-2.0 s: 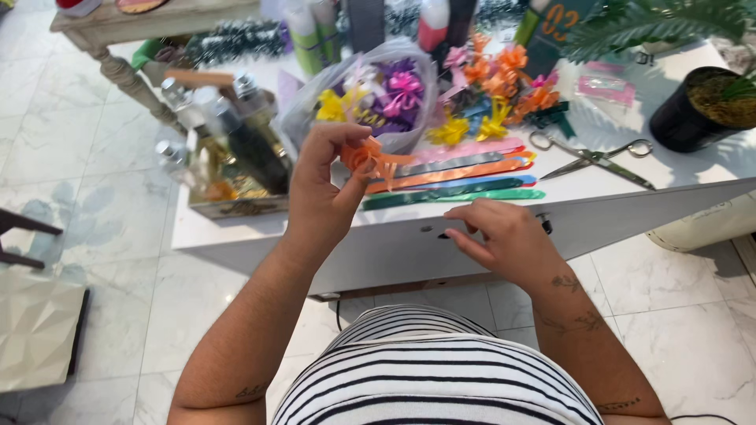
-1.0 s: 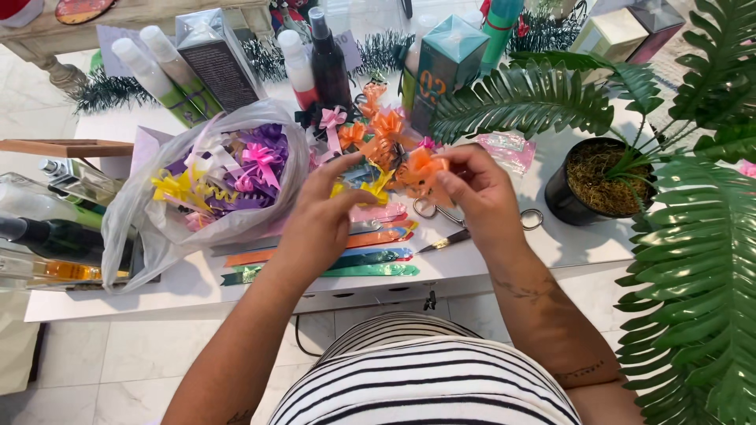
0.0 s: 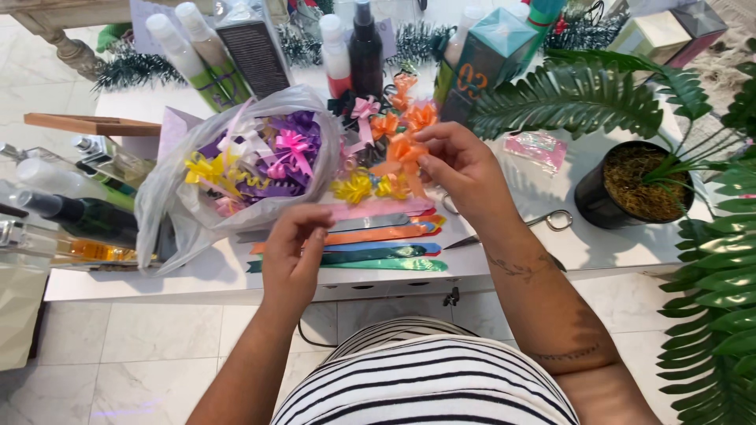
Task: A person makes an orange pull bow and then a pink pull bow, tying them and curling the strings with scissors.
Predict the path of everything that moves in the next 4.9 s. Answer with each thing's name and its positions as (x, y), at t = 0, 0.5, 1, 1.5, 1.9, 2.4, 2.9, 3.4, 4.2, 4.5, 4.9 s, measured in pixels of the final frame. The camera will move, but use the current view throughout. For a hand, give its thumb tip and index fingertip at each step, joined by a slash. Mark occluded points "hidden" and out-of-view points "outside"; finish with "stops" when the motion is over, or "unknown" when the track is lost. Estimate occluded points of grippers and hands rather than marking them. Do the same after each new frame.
orange pull bow: (405, 155) (422, 122) (425, 115) stops
pink pull bow: (376, 209) (376, 209) (376, 209) (376, 209) (376, 209) (376, 209) (352, 225) (323, 227) (329, 212) (319, 218) (302, 228)
stack of colored ribbon strips: (360, 244) (360, 244) (339, 239) (347, 228) (352, 232) (360, 245) (356, 240) (327, 239) (319, 239) (314, 241) (307, 241)
left hand: (320, 229)/(328, 213) (307, 252)/(319, 246) (303, 268)/(308, 259) (301, 275)/(302, 255) (351, 275)/(352, 246) (358, 267)/(351, 216) (345, 261)/(339, 219) (310, 255)/(309, 226) (281, 250)/(288, 244) (285, 258)/(289, 249) (299, 297)/(308, 291)
right hand: (418, 161)/(417, 137) (394, 177)/(386, 164) (385, 217)/(389, 208) (402, 204)/(402, 202) (394, 217)/(390, 200) (396, 281)/(388, 219) (389, 259)/(374, 228) (362, 252)/(351, 232) (368, 232)/(364, 228) (352, 212)/(353, 204) (372, 217)/(380, 219)

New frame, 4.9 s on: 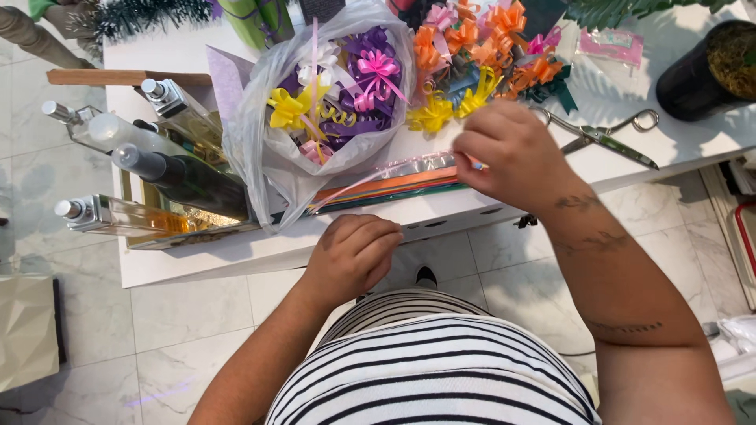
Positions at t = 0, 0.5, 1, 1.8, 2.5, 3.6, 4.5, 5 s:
pink pull bow: (384, 172) (408, 235) (472, 219) (552, 226) (546, 215) (531, 250) (475, 283) (446, 311)
left hand: (393, 245)/(401, 237) (401, 195)/(423, 182) (478, 210)/(472, 212) (526, 190)/(515, 197) (535, 219)/(526, 204) (522, 246)/(514, 234) (460, 277)/(455, 274) (430, 295)/(428, 292)
right hand: (453, 151)/(463, 151) (445, 258)/(446, 248) (484, 206)/(486, 197) (540, 231)/(546, 230) (562, 258)/(552, 242) (532, 243)/(528, 242) (468, 253)/(463, 250) (446, 277)/(443, 271)

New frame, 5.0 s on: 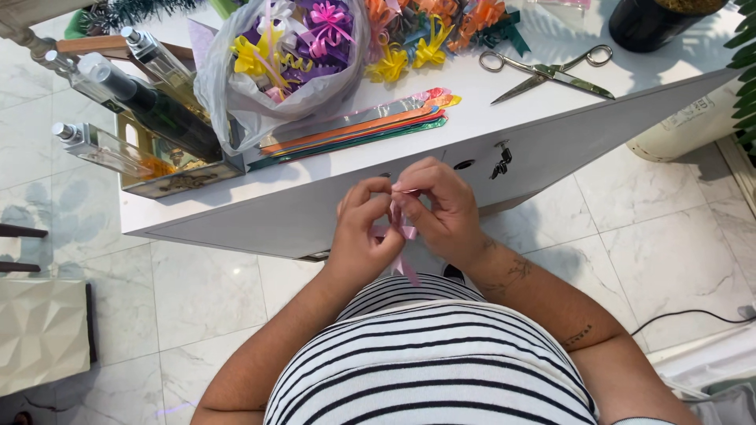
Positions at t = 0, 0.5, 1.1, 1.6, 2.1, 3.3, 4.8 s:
pink pull bow: (403, 230) (406, 232) (425, 229) (426, 244) (423, 279) (411, 219) (404, 219)
left hand: (397, 230)/(394, 226) (404, 238)/(408, 230) (424, 235)/(418, 228) (429, 252)/(420, 247) (426, 273)/(421, 275) (398, 228)/(401, 235) (402, 228)/(402, 220)
right hand: (396, 193)/(394, 187) (406, 185)/(399, 185) (442, 172)/(437, 169) (470, 124)/(468, 119) (511, 86)/(516, 93) (416, 215)/(420, 219) (401, 227)/(399, 223)

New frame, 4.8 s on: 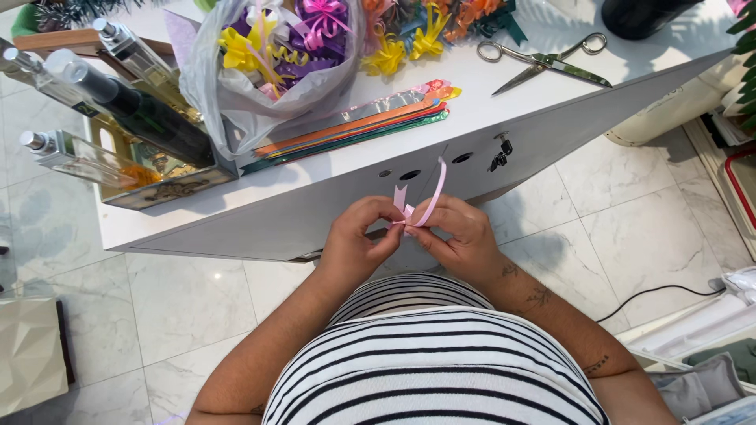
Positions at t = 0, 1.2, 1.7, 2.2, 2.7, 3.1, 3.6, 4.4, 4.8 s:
pink pull bow: (409, 217) (399, 209) (444, 193) (477, 188) (484, 191) (502, 173) (503, 172) (489, 184) (508, 199)
left hand: (406, 227)/(406, 218) (400, 230)/(395, 226) (433, 197)/(435, 194) (473, 205)/(469, 202) (480, 209)/(479, 206) (487, 194)/(490, 186) (487, 186)/(485, 188) (485, 188)/(474, 191) (496, 202)/(488, 204)
right hand: (408, 226)/(405, 222) (397, 216)/(395, 211) (444, 192)/(442, 193) (477, 195)/(477, 201) (489, 209)/(489, 211) (503, 185)/(503, 191) (523, 171)/(518, 171) (503, 132)/(502, 131) (483, 120)/(473, 96)

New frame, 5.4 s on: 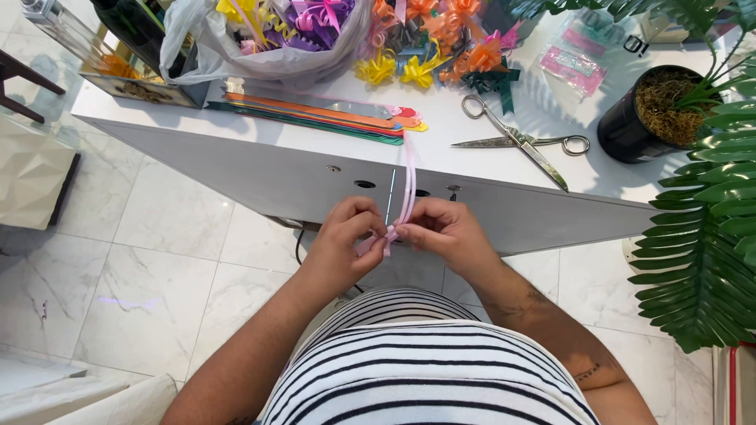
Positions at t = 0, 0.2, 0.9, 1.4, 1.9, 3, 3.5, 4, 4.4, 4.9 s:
pink pull bow: (391, 235) (398, 231) (398, 224) (387, 256) (325, 194) (336, 191) (338, 203) (327, 197) (331, 207) (330, 211)
left hand: (383, 241)/(384, 237) (388, 240)/(391, 239) (393, 232)/(398, 230) (386, 253)/(383, 252) (316, 190)/(320, 186) (338, 190)/(338, 188) (345, 198)/(350, 197) (339, 201)/(344, 201) (338, 201)/(340, 197) (332, 210)/(334, 204)
right hand: (395, 230)/(399, 227) (412, 216)/(414, 214) (417, 207)/(413, 195) (396, 205)/(396, 197) (323, 200)/(329, 180) (300, 231)/(297, 226) (300, 228)/(294, 228) (280, 217)/(276, 214) (320, 199)/(322, 198) (342, 196)/(343, 196)

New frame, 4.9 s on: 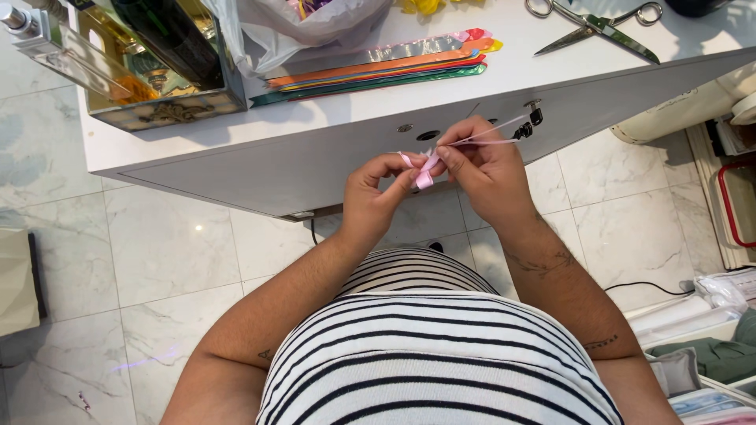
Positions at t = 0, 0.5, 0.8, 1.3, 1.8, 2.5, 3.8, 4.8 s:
pink pull bow: (425, 171) (441, 211) (437, 225) (435, 241) (427, 203) (434, 202) (428, 209) (461, 207)
left hand: (423, 170)/(423, 163) (442, 205)/(454, 192) (439, 222)/(450, 216) (436, 239)/(445, 232) (423, 196)/(430, 177) (428, 202)/(408, 138) (396, 185)/(412, 169) (366, 163)/(375, 164)
right hand: (440, 148)/(439, 148) (437, 172)/(437, 166) (478, 166)/(462, 116) (441, 212)/(436, 214) (443, 200)/(450, 202) (447, 202)/(446, 204) (425, 214)/(433, 208) (446, 208)/(450, 210)

